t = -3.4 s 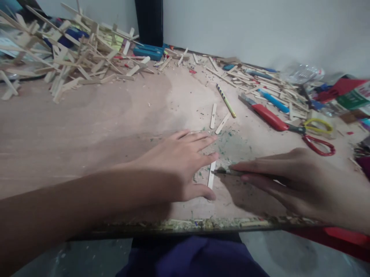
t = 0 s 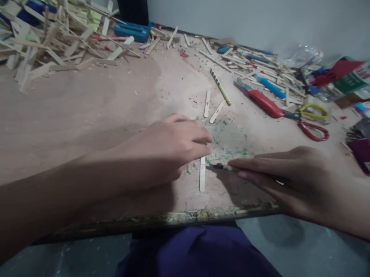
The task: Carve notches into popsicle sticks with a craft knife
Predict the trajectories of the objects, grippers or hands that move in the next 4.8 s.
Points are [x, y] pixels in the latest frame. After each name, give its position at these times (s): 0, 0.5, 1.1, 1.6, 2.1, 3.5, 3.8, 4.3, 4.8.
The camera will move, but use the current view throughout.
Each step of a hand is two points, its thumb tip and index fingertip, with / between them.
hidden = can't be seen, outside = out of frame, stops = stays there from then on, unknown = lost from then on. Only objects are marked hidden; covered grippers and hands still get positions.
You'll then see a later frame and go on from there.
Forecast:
wooden popsicle stick: [203, 168] [210, 166] [212, 163] [214, 162] [213, 162] [213, 162] [213, 162] [212, 162] [213, 166]
left hand: [186, 150]/[203, 159] [193, 152]/[191, 168] [191, 165]/[184, 178] [192, 167]/[186, 179] [195, 163]/[186, 179] [192, 166]/[188, 179] [190, 167]/[188, 179] [199, 159]/[191, 176] [198, 154]/[195, 170]

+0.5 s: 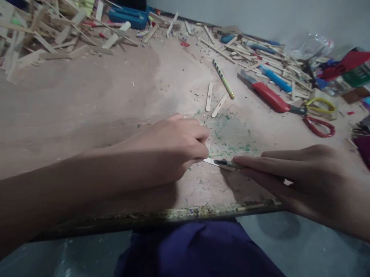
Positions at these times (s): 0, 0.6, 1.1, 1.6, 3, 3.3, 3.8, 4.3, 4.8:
left hand: [194, 147]/[192, 164] [192, 161]/[185, 174] [193, 163]/[186, 175] [196, 159]/[187, 175] [192, 162]/[189, 175] [191, 162]/[189, 175] [200, 154]/[192, 172] [199, 150]/[196, 166] [217, 175]/[212, 153]
right hand: [252, 166]/[231, 164] [251, 163]/[232, 161] [253, 163]/[234, 163] [253, 167]/[234, 164] [251, 164]/[231, 160] [251, 164]/[231, 164] [246, 167]/[233, 171] [248, 166]/[230, 164] [246, 171]/[225, 167]

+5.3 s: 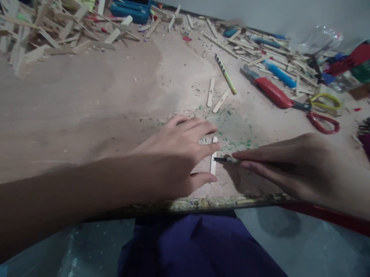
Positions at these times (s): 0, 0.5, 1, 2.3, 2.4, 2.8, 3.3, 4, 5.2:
left hand: [213, 174]/[218, 147] [212, 185]/[218, 147] [210, 185]/[217, 146] [211, 185]/[218, 146] [212, 185]/[219, 146] [211, 186]/[217, 145] [211, 186]/[219, 145] [210, 185]/[222, 147] [186, 163]/[174, 177]
right hand: [244, 159]/[229, 162] [239, 163]/[223, 165] [236, 163]/[220, 162] [235, 159]/[224, 165] [236, 160]/[222, 160] [236, 164]/[222, 159] [238, 170]/[222, 160] [235, 167]/[221, 162] [236, 163]/[221, 162]

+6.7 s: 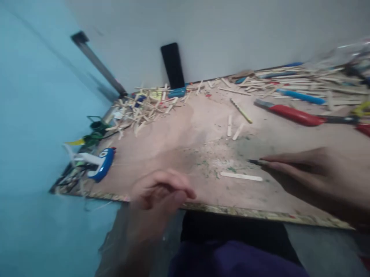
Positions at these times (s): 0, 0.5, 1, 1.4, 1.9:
wooden popsicle stick: [242, 176] [242, 176] [242, 176] [233, 168] [228, 168]
craft knife: hidden hidden [265, 163] [260, 175] [253, 177]
left hand: [181, 193]/[175, 195] [180, 198]/[169, 201] [202, 185]/[196, 188] [223, 169]/[221, 182] [222, 170]/[219, 186]

